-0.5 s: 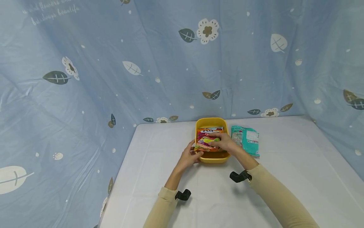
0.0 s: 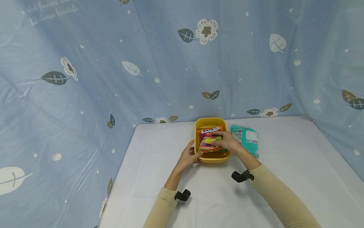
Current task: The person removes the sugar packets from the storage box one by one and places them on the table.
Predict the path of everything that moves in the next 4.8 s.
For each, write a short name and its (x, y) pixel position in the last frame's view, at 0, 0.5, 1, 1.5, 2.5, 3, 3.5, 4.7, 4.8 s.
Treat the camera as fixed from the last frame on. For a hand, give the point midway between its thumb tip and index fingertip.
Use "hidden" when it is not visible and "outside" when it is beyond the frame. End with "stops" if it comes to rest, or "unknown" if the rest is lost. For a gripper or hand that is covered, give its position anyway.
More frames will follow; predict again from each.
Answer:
orange Fox's candy packet: (210, 139) (212, 138) (214, 137) (216, 136) (221, 131) (224, 130) (228, 129) (241, 131) (242, 130)
right hand: (211, 138) (212, 136) (214, 135) (216, 134) (220, 130) (224, 129) (229, 128) (241, 129) (242, 129)

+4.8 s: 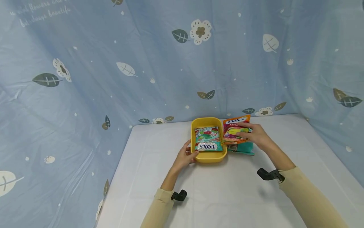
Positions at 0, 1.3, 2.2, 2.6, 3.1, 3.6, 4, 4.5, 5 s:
orange Fox's candy packet: (237, 130) (249, 133) (257, 137) (262, 138) (265, 138) (267, 139) (266, 140) (267, 142) (267, 144)
right hand: (237, 128) (250, 131) (260, 135) (264, 136) (269, 136) (270, 137) (270, 138) (271, 140) (272, 143)

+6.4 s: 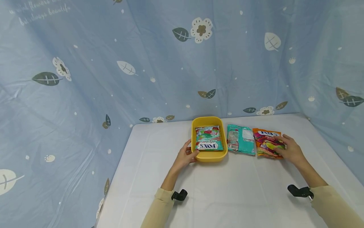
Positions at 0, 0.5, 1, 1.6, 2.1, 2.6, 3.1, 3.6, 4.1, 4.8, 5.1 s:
right hand: (277, 143) (276, 145) (276, 146) (275, 147) (267, 144) (263, 142) (257, 138) (251, 135) (245, 134) (239, 133) (238, 132)

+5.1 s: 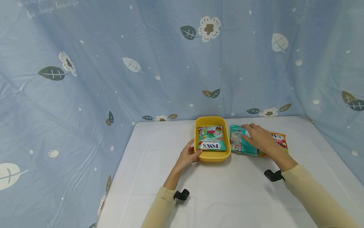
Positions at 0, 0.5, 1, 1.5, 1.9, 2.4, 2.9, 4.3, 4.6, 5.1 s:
right hand: (242, 132) (241, 132) (234, 133) (225, 133) (220, 133) (216, 133) (213, 134) (209, 138) stops

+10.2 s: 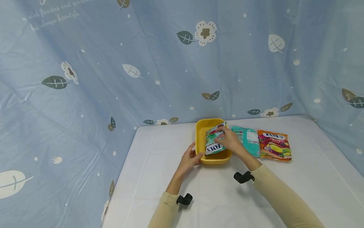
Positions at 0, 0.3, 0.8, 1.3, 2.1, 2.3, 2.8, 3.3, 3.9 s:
teal Fox's candy packet: (216, 139) (217, 138) (219, 138) (222, 137) (228, 138) (231, 139) (236, 140) (241, 143) (245, 146)
right hand: (215, 136) (215, 135) (217, 135) (221, 134) (229, 135) (231, 135) (236, 138) (241, 141) (247, 144)

